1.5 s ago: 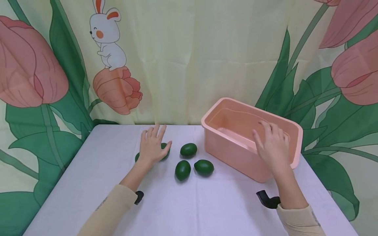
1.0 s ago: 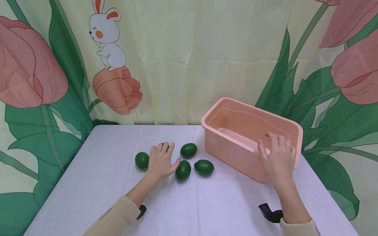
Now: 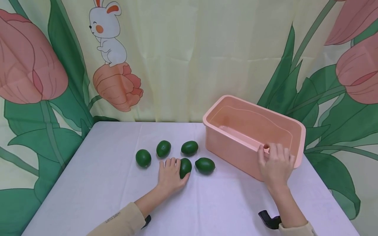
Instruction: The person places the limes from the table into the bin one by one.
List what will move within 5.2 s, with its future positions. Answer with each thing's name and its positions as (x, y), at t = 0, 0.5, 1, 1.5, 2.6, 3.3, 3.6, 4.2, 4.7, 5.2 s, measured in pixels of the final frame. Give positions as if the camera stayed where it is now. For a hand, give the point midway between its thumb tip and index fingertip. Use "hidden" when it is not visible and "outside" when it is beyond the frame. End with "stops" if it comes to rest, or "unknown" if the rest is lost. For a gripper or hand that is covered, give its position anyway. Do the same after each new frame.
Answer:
green lime: (185, 168) (185, 168) (185, 167) (184, 167) (185, 161) (189, 142) (193, 134) (205, 123) (216, 117) (224, 114)
left hand: (185, 169) (184, 172) (184, 171) (184, 171) (184, 165) (188, 146) (193, 138) (205, 127) (216, 120) (225, 117)

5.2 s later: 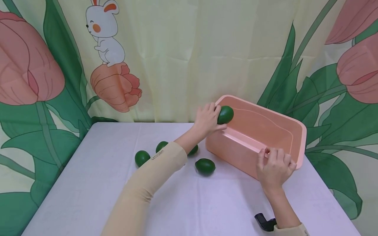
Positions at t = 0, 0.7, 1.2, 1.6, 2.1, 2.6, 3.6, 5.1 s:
green lime: (225, 115) (232, 113) (233, 112) (233, 113) (233, 115) (230, 120) (224, 129) (224, 129)
left hand: (225, 117) (233, 115) (235, 114) (235, 114) (235, 117) (235, 115) (225, 114) (194, 138)

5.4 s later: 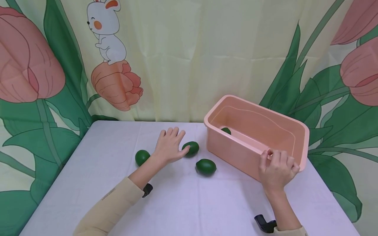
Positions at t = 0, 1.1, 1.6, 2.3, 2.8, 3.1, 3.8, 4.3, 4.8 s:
green lime: (142, 157) (142, 157) (142, 157) (142, 157) (141, 157) (142, 156) (143, 154) (146, 151) (152, 145)
left hand: (187, 142) (155, 152) (148, 155) (141, 162) (140, 161) (141, 162) (142, 159) (146, 155) (152, 150)

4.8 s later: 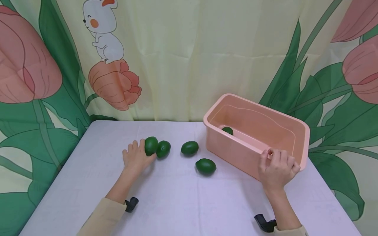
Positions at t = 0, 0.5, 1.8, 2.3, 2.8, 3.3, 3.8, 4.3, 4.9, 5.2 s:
green lime: (151, 146) (159, 140) (179, 125) (191, 118) (198, 112) (206, 107) (216, 108) (222, 110) (230, 111) (235, 113)
left hand: (150, 151) (159, 144) (179, 128) (190, 121) (199, 114) (207, 109) (217, 110) (223, 111) (231, 112) (235, 113)

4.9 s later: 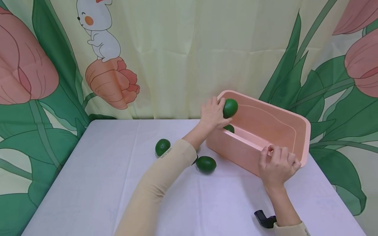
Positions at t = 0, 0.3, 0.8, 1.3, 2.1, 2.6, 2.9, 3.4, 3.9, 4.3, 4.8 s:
green lime: (230, 108) (234, 110) (237, 112) (238, 115) (236, 117) hidden hidden hidden hidden hidden hidden
left hand: (231, 109) (235, 111) (238, 113) (239, 116) (237, 118) (236, 116) (237, 116) (238, 114) (235, 112) (225, 111) (217, 115)

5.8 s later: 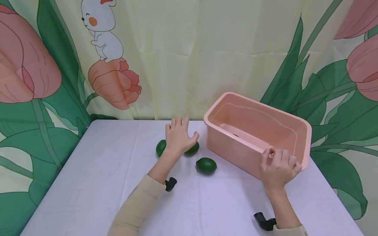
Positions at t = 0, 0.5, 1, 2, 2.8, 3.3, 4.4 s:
left hand: (194, 126) (186, 135) (177, 138) (166, 144) (163, 149) stops

